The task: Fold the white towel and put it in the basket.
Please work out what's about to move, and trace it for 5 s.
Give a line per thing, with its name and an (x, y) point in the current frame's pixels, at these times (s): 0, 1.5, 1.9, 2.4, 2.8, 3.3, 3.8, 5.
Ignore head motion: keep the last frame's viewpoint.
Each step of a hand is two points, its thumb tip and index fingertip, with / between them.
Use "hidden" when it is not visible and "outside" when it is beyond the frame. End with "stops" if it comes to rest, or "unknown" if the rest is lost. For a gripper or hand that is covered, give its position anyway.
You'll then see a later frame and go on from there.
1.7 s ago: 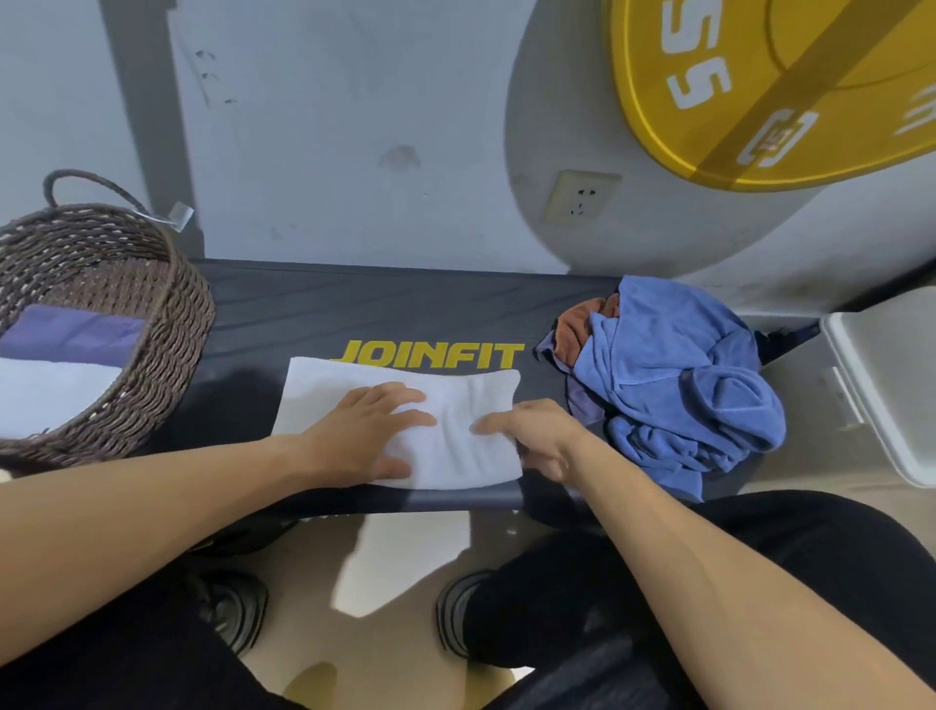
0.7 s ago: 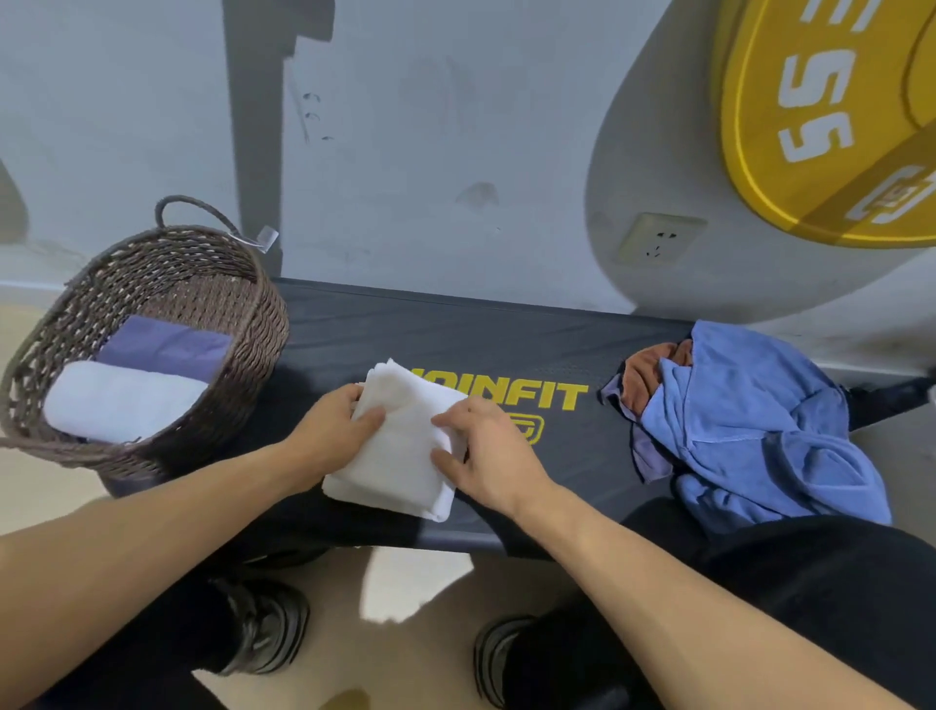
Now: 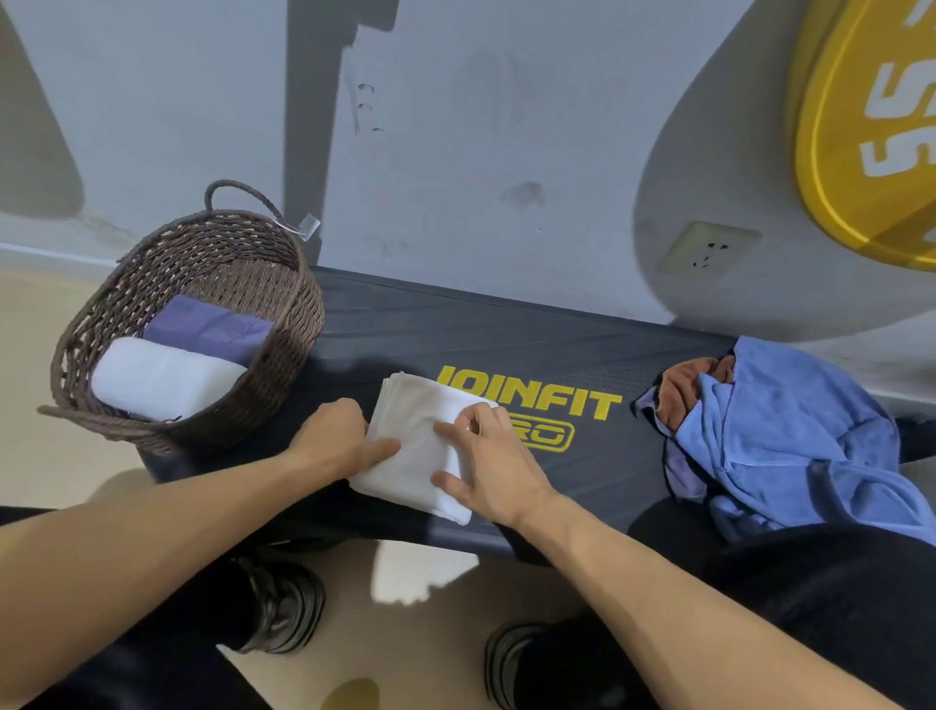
white towel: (420, 444) (506, 512) (516, 491) (514, 485) (515, 482) (513, 475) (510, 474) (536, 461)
left hand: (396, 442)/(359, 449) (435, 466)/(422, 440) (461, 487)/(448, 444) (459, 530)/(477, 492) (480, 462)/(465, 472) (489, 503)/(470, 459) (473, 437)/(451, 445) (534, 414)/(550, 374)
right hand: (433, 471)/(437, 418) (525, 480)/(545, 484) (569, 443)/(581, 424) (513, 546)/(510, 491) (545, 529)/(542, 481) (545, 457)/(552, 455) (550, 443)/(577, 456) (491, 479)/(486, 389)

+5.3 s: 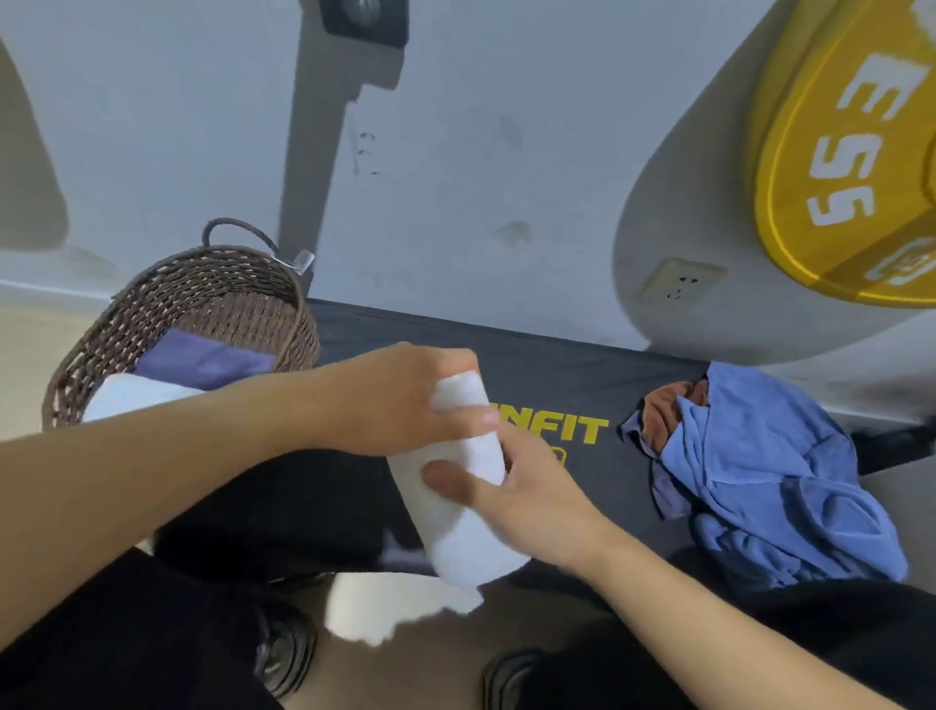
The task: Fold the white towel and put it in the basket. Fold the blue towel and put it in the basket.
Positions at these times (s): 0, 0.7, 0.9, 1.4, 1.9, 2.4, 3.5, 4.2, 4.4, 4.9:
white towel: (456, 476) (214, 284) (218, 291) (224, 318) stops
blue towel: (771, 460) (771, 460) (771, 460) (771, 460) (771, 460) (771, 460) (717, 455) (728, 440) (702, 421) (665, 430)
left hand: (508, 415)/(479, 407) (170, 236)/(164, 257) (193, 332)/(180, 317) (195, 394)/(201, 347) (199, 399)/(204, 360) (424, 325)/(420, 334) (776, 511)/(757, 459) (759, 452)/(732, 432) (714, 429)/(688, 405) (798, 418)/(783, 357)
right hand: (426, 468)/(432, 445) (198, 262)/(241, 283) (231, 287)/(248, 285) (242, 315)/(254, 315) (254, 320)/(201, 290) (499, 314)/(499, 300) (801, 535)/(817, 501) outside (916, 423)/outside (838, 423)/(849, 425)

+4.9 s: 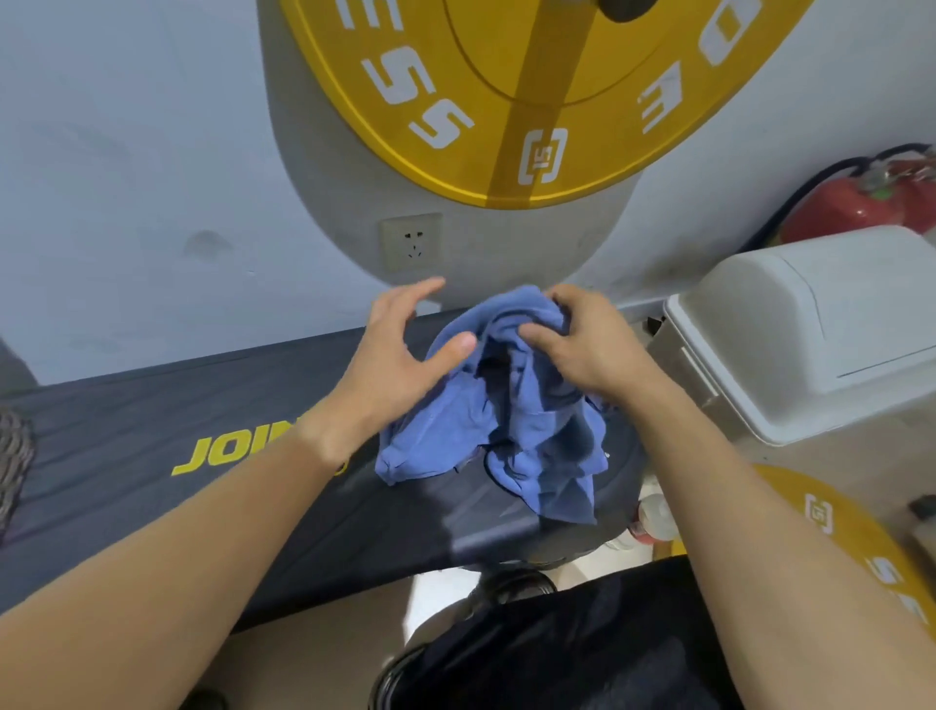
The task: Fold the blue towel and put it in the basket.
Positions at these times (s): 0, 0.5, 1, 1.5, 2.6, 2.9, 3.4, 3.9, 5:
blue towel: (475, 381) (303, 409) (170, 440) (195, 454) (216, 446) (232, 443) (289, 442) (311, 415) (237, 460)
left hand: (469, 335)/(450, 282) (297, 358)/(281, 332) (136, 390)/(98, 358) (61, 372)/(13, 424) (17, 368)/(30, 404) (74, 375)/(67, 407) (197, 373)/(196, 394) (148, 318)/(146, 338) (197, 400)/(200, 408)
right hand: (527, 324)/(538, 323) (333, 326)/(324, 325) (132, 449)/(149, 420) (210, 390)/(208, 369) (299, 352)/(297, 359) (319, 354)/(320, 357) (376, 328)/(368, 322) (432, 353)/(430, 361) (258, 480)/(285, 474)

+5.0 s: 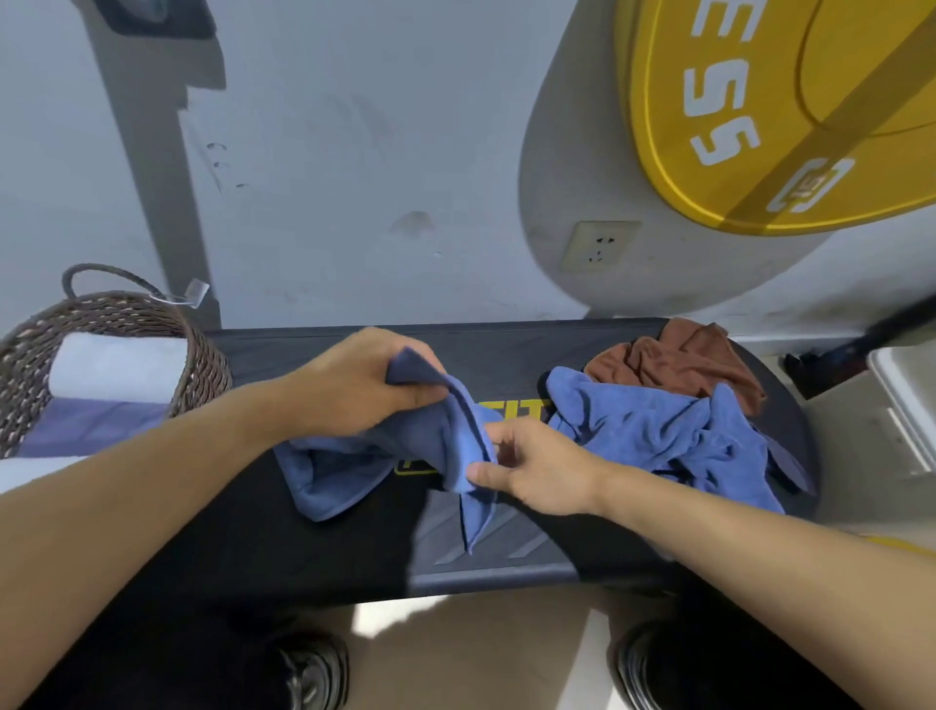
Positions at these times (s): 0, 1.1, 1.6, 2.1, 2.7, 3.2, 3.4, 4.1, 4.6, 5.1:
blue towel: (414, 436) (480, 455) (429, 464) (447, 502) (451, 506) (458, 506) (452, 488) (466, 469) (450, 460) (449, 448)
left hand: (446, 390)/(447, 398) (405, 399)/(396, 375) (305, 567)/(309, 561) (325, 527)/(294, 503) (385, 440)/(372, 413) (382, 457)/(371, 445) (412, 390)/(393, 400) (398, 369)/(385, 382) (332, 369)/(315, 372) (316, 343)/(312, 327)
right hand: (468, 470)/(484, 467) (516, 429)/(525, 421) (452, 462)/(446, 436) (489, 536)/(518, 515) (386, 413)/(359, 402) (447, 485)/(454, 467) (442, 464)/(468, 444) (512, 430)/(542, 413) (511, 364)/(520, 344) (507, 345)/(500, 317)

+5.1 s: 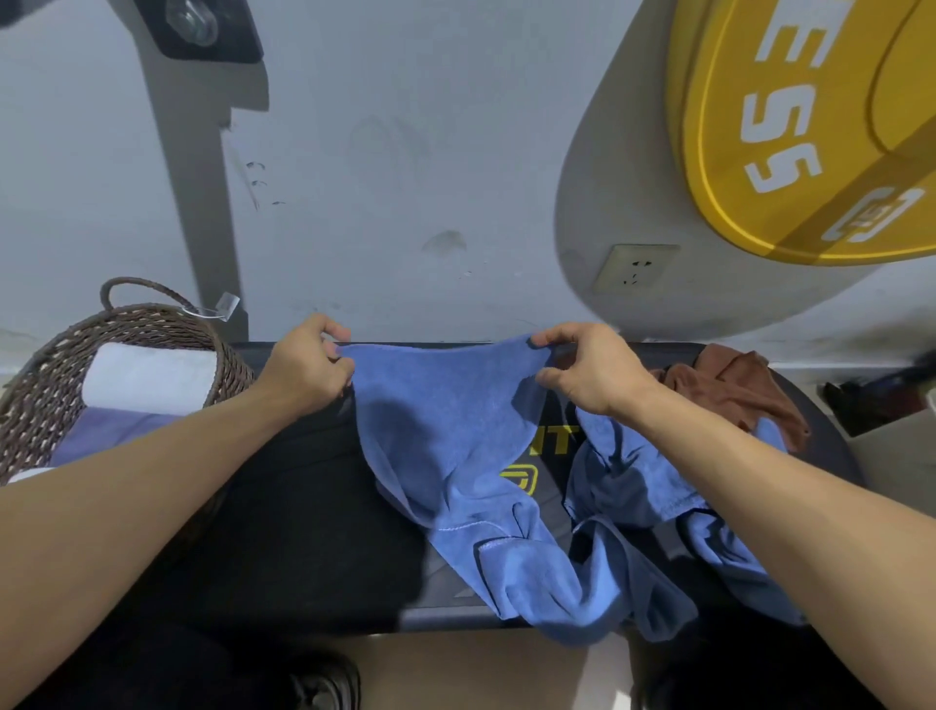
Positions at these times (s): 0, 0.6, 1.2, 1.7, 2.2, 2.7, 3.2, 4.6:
blue towel: (475, 476) (486, 483) (489, 485) (495, 487) (483, 527) (489, 542) (449, 459) (455, 457)
left hand: (343, 361)/(340, 345) (446, 546)/(460, 523) (393, 511)/(398, 520) (500, 566)/(506, 477) (498, 465)/(499, 479) (542, 479)/(496, 489) (435, 295)/(390, 347) (409, 521)/(379, 503)
right hand: (539, 371)/(532, 342) (555, 584)/(564, 549) (562, 540)/(569, 527) (536, 511)/(542, 509) (508, 565)/(522, 524) (532, 454)/(521, 456) (527, 652)/(544, 644) (520, 540)/(549, 544)

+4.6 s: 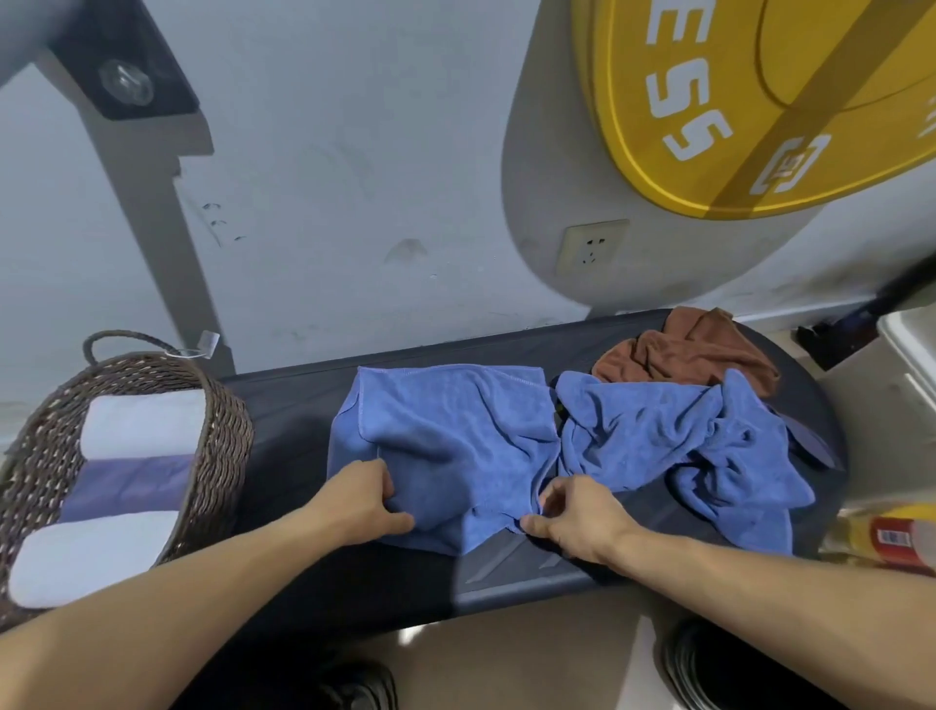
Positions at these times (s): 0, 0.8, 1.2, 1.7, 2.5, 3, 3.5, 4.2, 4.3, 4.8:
blue towel: (446, 451) (457, 478) (475, 506) (480, 510) (457, 527) (443, 514) (441, 530) (420, 519) stops
left hand: (411, 518)/(380, 506) (343, 585)/(349, 567) (408, 578)/(375, 568) (397, 577)/(364, 592) (394, 655)/(374, 673) (390, 649)/(375, 673) (376, 687)/(363, 704) (356, 667)/(343, 674) (355, 669)/(343, 672) (350, 663)/(340, 672)
right hand: (518, 519)/(546, 518) (575, 537)/(569, 520) (579, 572)/(617, 560) (588, 532)/(617, 518) (363, 429)/(362, 419) (337, 419)/(344, 414) (341, 435)/(359, 424) (319, 431)/(323, 422) (320, 437)/(324, 420) (321, 428)/(318, 419)

